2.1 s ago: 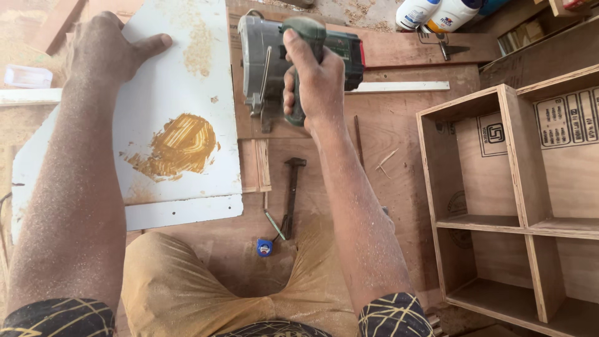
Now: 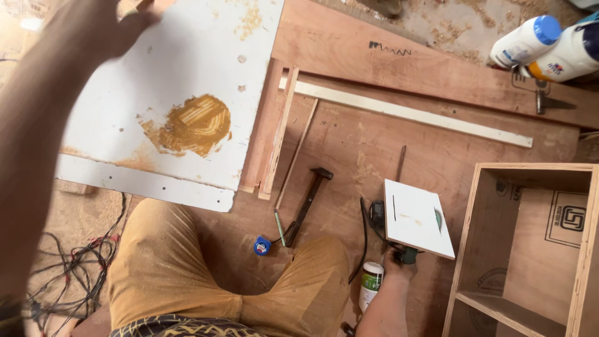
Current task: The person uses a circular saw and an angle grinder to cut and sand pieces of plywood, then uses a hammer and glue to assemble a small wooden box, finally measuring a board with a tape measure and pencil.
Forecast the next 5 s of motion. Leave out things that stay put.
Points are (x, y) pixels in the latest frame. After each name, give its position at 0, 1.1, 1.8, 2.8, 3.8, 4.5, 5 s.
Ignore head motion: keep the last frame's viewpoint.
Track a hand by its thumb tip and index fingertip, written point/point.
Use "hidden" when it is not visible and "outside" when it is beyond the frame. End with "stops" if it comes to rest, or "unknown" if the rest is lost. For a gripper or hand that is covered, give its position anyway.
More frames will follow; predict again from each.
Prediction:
white board with brown glue stain: (168, 98) (129, 98) (139, 103) (148, 104) (159, 98) (156, 96) (162, 99)
left hand: (149, 33)/(127, 10) (124, 190)/(131, 156) (137, 193)/(142, 163) (138, 194)/(137, 162) (140, 26)/(135, 20) (135, 13)/(138, 22) (182, 20)/(154, 2)
right hand: (418, 249)/(414, 237) (267, 214)/(285, 194) (233, 191)/(234, 172) (231, 188)/(235, 177) (215, 190)/(206, 189) (206, 190)/(199, 187) (209, 193)/(204, 182)

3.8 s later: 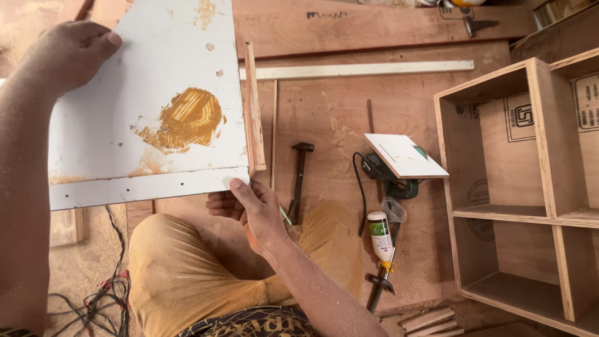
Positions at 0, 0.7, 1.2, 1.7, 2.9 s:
green circular saw with white base plate: (399, 166) (399, 166) (399, 166) (399, 166) (379, 151)
white board with brown glue stain: (154, 105) (151, 104) (158, 105) (153, 113) (160, 122)
left hand: (115, 37)/(104, 34) (105, 26)/(108, 35) (156, 25)/(121, 12) (145, 17)/(115, 11) (151, 24)/(124, 23)
right hand: (235, 179)/(223, 182) (228, 180)/(215, 182) (233, 181)/(218, 177) (406, 227)/(385, 224) (413, 178)/(408, 165)

